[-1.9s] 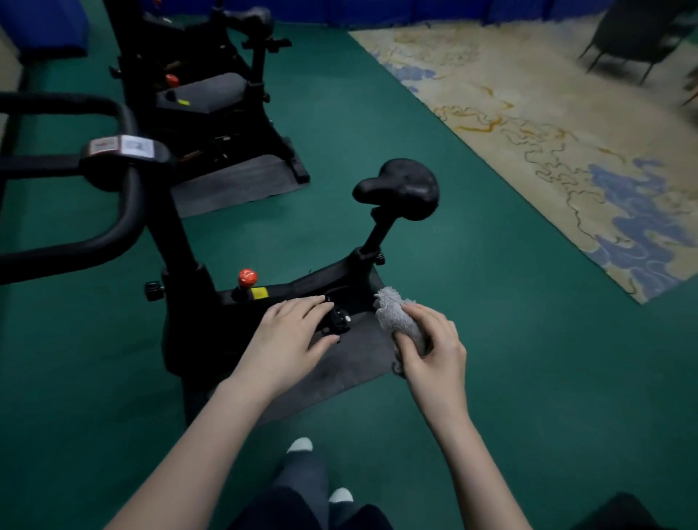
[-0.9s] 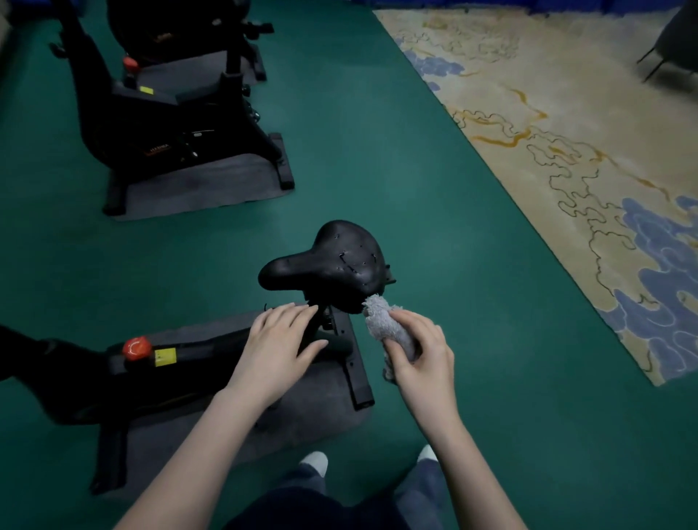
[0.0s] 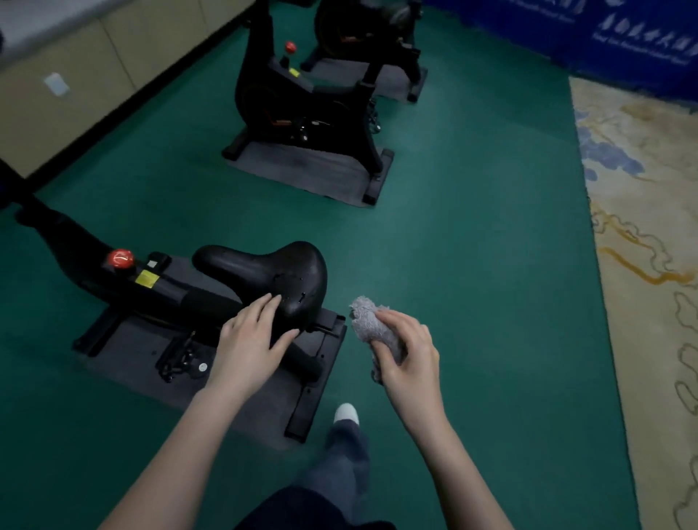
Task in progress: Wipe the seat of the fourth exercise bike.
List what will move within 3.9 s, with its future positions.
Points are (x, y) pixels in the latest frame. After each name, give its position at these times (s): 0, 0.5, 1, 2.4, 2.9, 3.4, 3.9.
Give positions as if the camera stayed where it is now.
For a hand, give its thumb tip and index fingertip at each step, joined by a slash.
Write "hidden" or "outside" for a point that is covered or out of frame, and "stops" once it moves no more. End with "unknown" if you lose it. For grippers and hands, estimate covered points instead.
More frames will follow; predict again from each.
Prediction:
gray cleaning cloth: (373, 329) (336, 252) (279, 234) (241, 248) (242, 290) (266, 303) (262, 261)
left hand: (294, 326)/(275, 291) (271, 284)/(239, 270) (260, 280)/(229, 284) (250, 275)/(231, 283) (283, 288)/(245, 308) (308, 298)/(253, 320) (314, 294)/(249, 311)
right hand: (377, 343)/(373, 316) (342, 263)/(330, 244) (288, 240)/(267, 230) (246, 251)/(234, 251) (255, 276)/(235, 287) (279, 287)/(258, 299) (278, 254)/(258, 252)

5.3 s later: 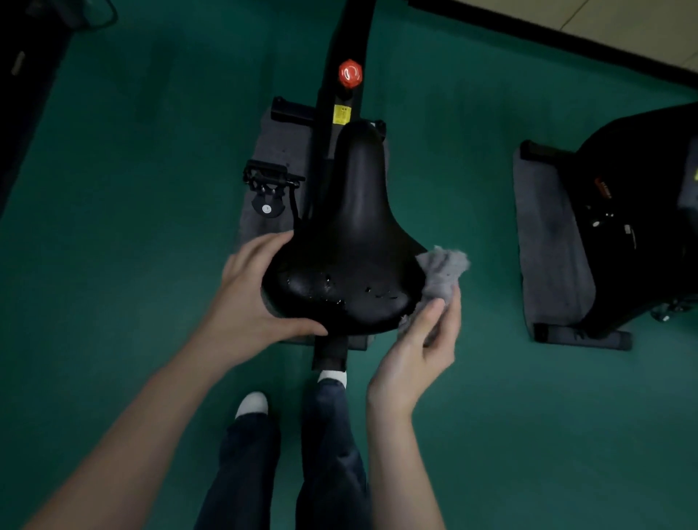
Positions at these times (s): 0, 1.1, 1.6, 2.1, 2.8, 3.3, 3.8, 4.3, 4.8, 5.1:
gray cleaning cloth: (438, 278) (377, 285) (373, 280) (370, 276) (299, 250) (290, 237) (298, 316) (244, 290) (251, 249) (297, 244)
left hand: (327, 333)/(299, 230) (309, 331)/(296, 231) (309, 328)/(295, 229) (305, 325)/(287, 231) (301, 324)/(276, 236) (303, 328)/(258, 257) (343, 331)/(295, 305) (347, 319)/(318, 312) (345, 323)/(324, 314) (344, 334)/(325, 322)
right hand: (437, 301)/(452, 281) (373, 316)/(380, 292) unknown

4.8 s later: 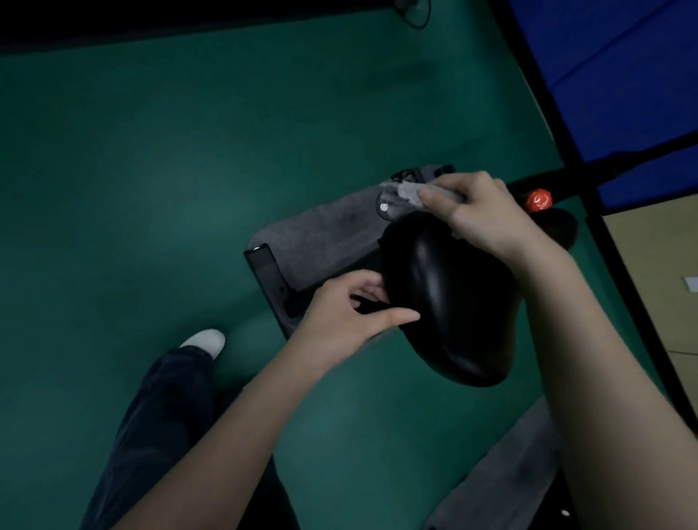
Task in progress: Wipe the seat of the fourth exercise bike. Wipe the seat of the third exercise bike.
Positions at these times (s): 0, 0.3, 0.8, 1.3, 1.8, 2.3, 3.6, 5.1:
gray cleaning cloth: (412, 195) (456, 225) (510, 328) outside outside outside outside outside
left hand: (418, 313)/(403, 291) (425, 316)/(400, 296) (380, 289)/(381, 254) (459, 387)/(484, 338) outside outside outside outside
right hand: (420, 190)/(413, 200) (472, 242)/(471, 226) (507, 348)/(520, 334) outside outside outside outside outside

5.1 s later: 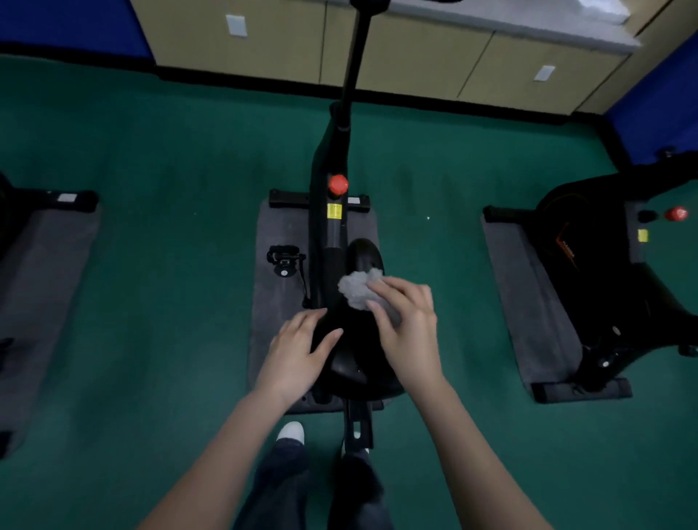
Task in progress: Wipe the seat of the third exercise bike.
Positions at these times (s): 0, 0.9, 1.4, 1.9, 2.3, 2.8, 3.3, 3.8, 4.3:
gray cleaning cloth: (366, 292) (337, 279) (381, 247) (380, 283) (392, 279) (409, 305) (416, 320) (443, 332) (436, 347)
left hand: (338, 328)/(326, 307) (345, 322)/(335, 305) (345, 323)/(336, 308) (346, 322)/(338, 307) (342, 325)/(336, 309) (342, 325)/(338, 311) (341, 323)/(338, 310) (356, 380)/(329, 322) (344, 401)/(330, 324)
right hand: (372, 302)/(371, 284) (341, 276)/(335, 275) (381, 253)/(376, 252) (388, 298)/(386, 273) (391, 285)/(381, 276) (410, 311)/(397, 306) (426, 327)/(420, 311) (443, 345)/(438, 333) (435, 362)/(448, 346)

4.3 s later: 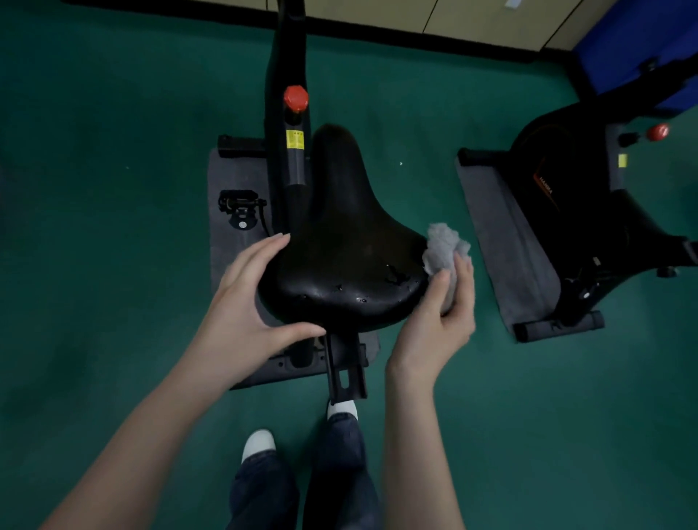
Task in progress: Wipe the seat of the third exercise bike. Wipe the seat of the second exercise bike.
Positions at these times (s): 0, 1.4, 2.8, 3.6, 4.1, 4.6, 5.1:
gray cleaning cloth: (445, 256) (440, 306) (303, 335) (244, 292) (244, 266) (358, 240) (505, 276)
left hand: (326, 334)/(296, 232) (323, 330)/(296, 234) (376, 326)/(354, 322) (372, 322)/(304, 316) (369, 332)/(285, 311) (337, 344)/(286, 315) (370, 333)/(328, 287)
right hand: (446, 275)/(462, 252) (428, 312)/(447, 300) (326, 337)/(299, 332) (242, 291)/(239, 295) (246, 255)/(249, 261) (380, 255)/(365, 234) (512, 299)/(501, 268)

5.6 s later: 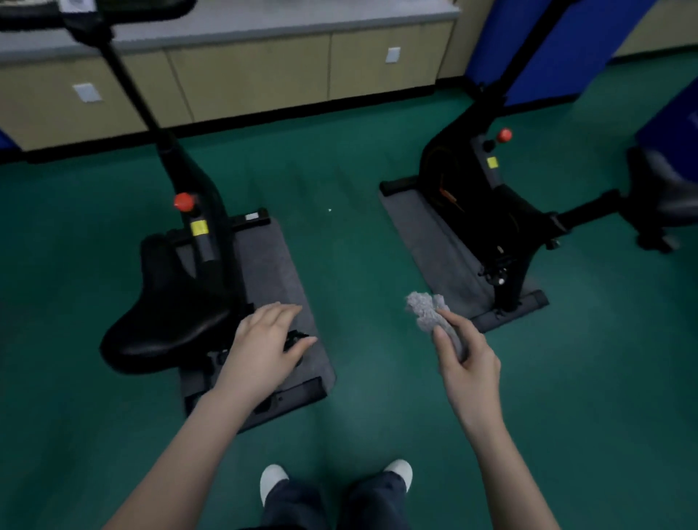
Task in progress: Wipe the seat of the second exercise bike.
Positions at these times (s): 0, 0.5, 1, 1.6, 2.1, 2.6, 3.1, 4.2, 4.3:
gray cleaning cloth: (432, 316) (691, 360) outside outside outside outside (678, 139) (632, 142) (627, 142)
left hand: (316, 332)/(302, 299) (561, 352)/(544, 315) (631, 325)/(615, 297) (695, 260)/(675, 243) outside outside/(679, 185) (675, 190)/(642, 185) (658, 181)/(638, 178) (658, 181)/(639, 179)
right hand: (434, 328)/(432, 310) (690, 374)/(694, 355) outside outside outside outside (687, 147)/(679, 138) (643, 143)/(629, 143) (640, 143)/(627, 147)

